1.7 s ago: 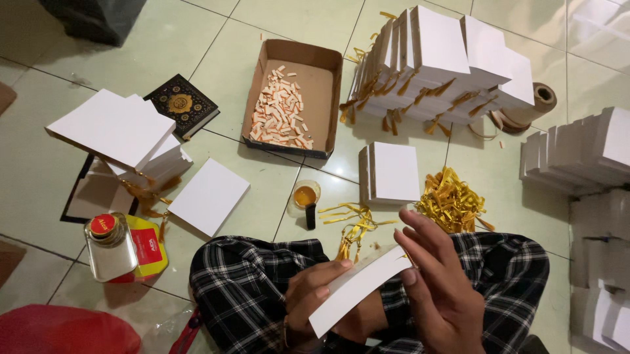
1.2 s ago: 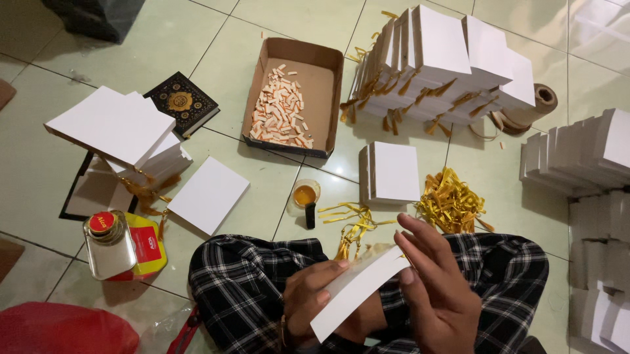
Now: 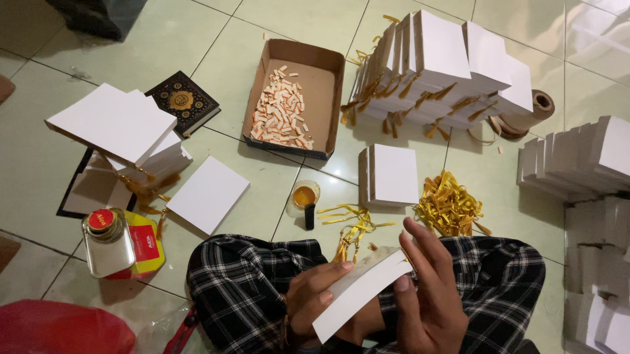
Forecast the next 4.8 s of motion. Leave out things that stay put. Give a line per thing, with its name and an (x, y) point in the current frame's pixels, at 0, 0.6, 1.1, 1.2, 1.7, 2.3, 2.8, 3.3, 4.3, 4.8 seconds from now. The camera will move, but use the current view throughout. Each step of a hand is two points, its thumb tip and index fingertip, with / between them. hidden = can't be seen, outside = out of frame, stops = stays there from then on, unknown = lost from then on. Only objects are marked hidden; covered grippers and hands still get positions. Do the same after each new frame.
white book block with glued spine: (360, 291) (361, 292) (357, 277) (343, 264) (258, 239) (268, 230) (269, 230) (294, 233) (303, 234) (305, 235)
small cream and orange headband strip: hidden hidden hidden hidden hidden (295, 125) (347, 244) (359, 270) (339, 271) (341, 272)
left hand: (334, 313)/(327, 298) (345, 315)/(328, 299) (348, 284)/(326, 277) (356, 270)/(339, 263) (230, 235)/(227, 225) (262, 245)/(243, 227) (239, 233)/(238, 216) (268, 231)/(275, 216) (280, 227)/(278, 205) (282, 227)/(281, 207)
right hand: (404, 278)/(403, 238) (408, 277)/(400, 239) (400, 280)/(401, 220) (411, 258)/(425, 202) (336, 153)/(332, 146) (301, 133)/(298, 134) (351, 238)/(355, 239) (364, 280)/(358, 272) (353, 278)/(345, 274) (357, 271)/(347, 273)

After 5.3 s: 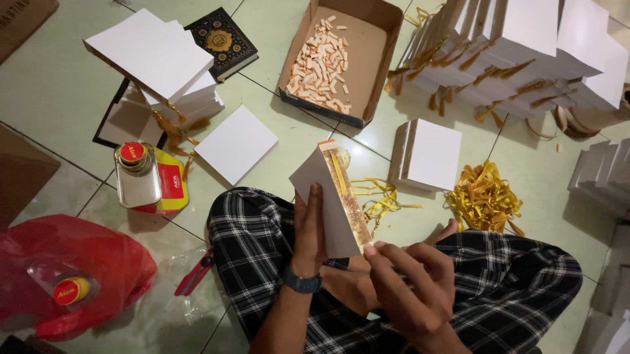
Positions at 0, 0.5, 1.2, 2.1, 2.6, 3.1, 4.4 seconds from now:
white book block with glued spine: (330, 201) (331, 203) (326, 208) (334, 204) (341, 198) (338, 197) (299, 190)
small cream and orange headband strip: (368, 246) (364, 251) (384, 243) (381, 242) (367, 226) (370, 225) (326, 230)
left hand: (313, 188)/(311, 166) (315, 190)/(324, 172) (300, 202)/(285, 181) (313, 192)/(310, 173) (322, 186)/(332, 172) (321, 185)/(332, 177) (280, 183)/(295, 176)
right hand: (381, 267)/(372, 251) (378, 266)/(380, 248) (375, 254)/(384, 250) (378, 252)/(379, 248) (379, 245)/(391, 232) (380, 235)/(372, 229) (366, 253)/(357, 222)

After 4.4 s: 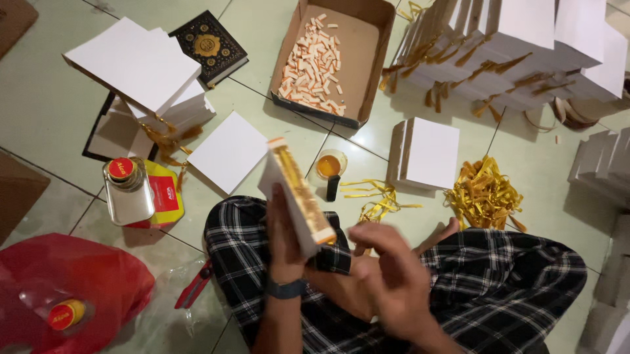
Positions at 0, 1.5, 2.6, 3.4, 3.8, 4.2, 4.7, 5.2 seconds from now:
white book block with glued spine: (295, 197) (309, 219) (314, 225) (319, 224) (328, 226) (322, 218) (294, 207) (284, 202)
black glue spreader: (333, 188) (367, 206) (366, 237) (371, 238) (421, 244) (477, 236) (373, 199) (338, 195)
small cream and orange headband strip: (324, 236) (359, 264) hidden hidden (382, 272) (372, 263) (342, 252) (329, 246)
left hand: (275, 191)/(290, 182) (288, 212)/(269, 178) (301, 216)/(281, 185) (305, 215)/(287, 184) (313, 214)/(296, 184) (303, 207)/(291, 178) (267, 200)/(260, 178) (259, 182)/(246, 168)
right hand: (365, 268)/(355, 234) (381, 222)/(382, 204) (387, 259)/(377, 235) (390, 259)/(384, 239) (434, 248)/(431, 237) (513, 251)/(510, 227) (365, 213)/(379, 190) (328, 201)/(343, 190)

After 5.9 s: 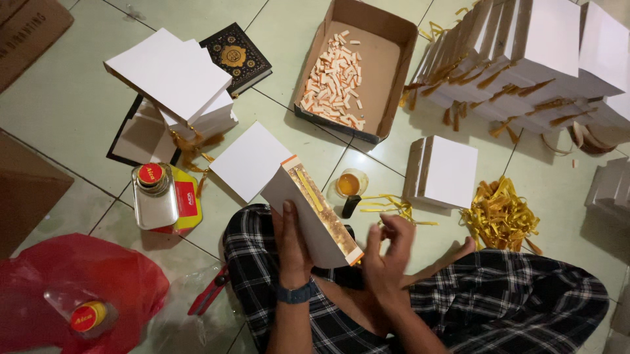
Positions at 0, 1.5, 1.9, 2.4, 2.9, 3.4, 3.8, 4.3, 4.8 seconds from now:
white book block with glued spine: (312, 211) (298, 213) (278, 206) (249, 163) (243, 160) (246, 157) (253, 156) stops
small cream and orange headband strip: (354, 257) (285, 247) hidden hidden hidden hidden hidden hidden hidden
left hand: (285, 206)/(282, 184) (300, 206)/(317, 200) (288, 208)/(316, 198) (229, 195)/(225, 182) (225, 180)/(220, 182) (235, 180)/(222, 177) (237, 185)/(225, 180) (269, 182)/(266, 169) (416, 206)/(413, 193)
right hand: (376, 227)/(383, 216) (324, 196)/(332, 174) (299, 178)/(303, 188) (276, 148)/(273, 152) (262, 148)/(268, 146) (257, 143)/(275, 136) (289, 148)/(296, 151) (427, 191)/(452, 176) (440, 194)/(463, 178)

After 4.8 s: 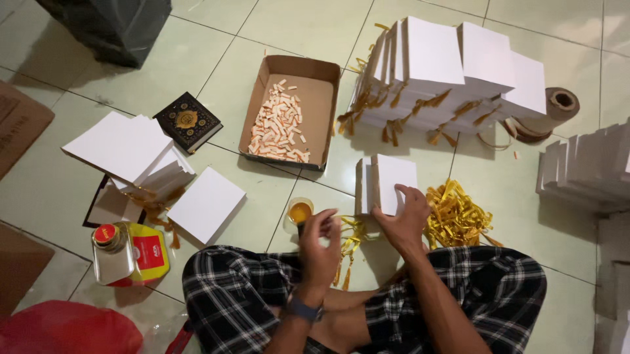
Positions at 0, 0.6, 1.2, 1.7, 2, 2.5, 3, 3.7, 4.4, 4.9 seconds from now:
white book block with printed pages: (396, 185) (385, 204) (336, 282) (319, 299) (291, 283) (274, 266) (274, 267) (295, 257) (316, 283) (320, 279)
gold ribbon bookmark with tassel: hidden hidden hidden hidden hidden (353, 238) (354, 247) (300, 346) (285, 247) hidden
left hand: (338, 222)/(336, 211) (381, 214)/(370, 200) (313, 249)/(343, 269) (265, 239)/(289, 256) (237, 235)/(257, 251) (231, 226)/(248, 240) (233, 238)/(252, 251) (248, 221)/(266, 233) (268, 225)/(284, 239) (277, 222)/(291, 239)
right hand: (376, 208)/(395, 188) (412, 220)/(436, 203) (384, 296)/(369, 280) (369, 306)/(354, 290) (349, 274)/(333, 270) (365, 242)/(368, 239) (388, 240)/(385, 233) (317, 334)/(318, 331) (290, 233)/(294, 229) (291, 220)/(293, 215)

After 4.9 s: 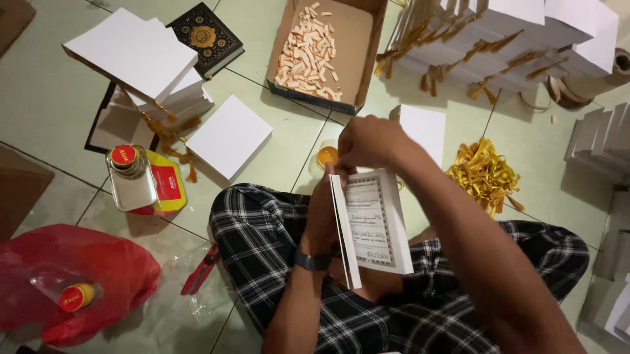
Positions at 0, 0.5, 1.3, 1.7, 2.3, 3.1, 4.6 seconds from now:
white book block with printed pages: (364, 226) (318, 209) (325, 208) (327, 208) (375, 212) (421, 202) (273, 142)
black glue spreader: (336, 172) (336, 172) (336, 172) (336, 172) (336, 172) (336, 172) (348, 162)
gold ribbon bookmark with tassel: hidden hidden (349, 271) (353, 274) hidden hidden (274, 67)
left hand: (323, 164)/(338, 182) (310, 178)/(321, 193) (307, 175)/(315, 185) (305, 174)/(310, 182) (326, 170)/(342, 179) (345, 183)/(355, 175) (258, 145)/(240, 138)
right hand: (340, 162)/(341, 158) (371, 227)/(351, 214) (350, 263)/(345, 255) (352, 265)/(347, 263) (383, 251)/(389, 212) (440, 219)/(437, 204) (357, 172)/(356, 157)

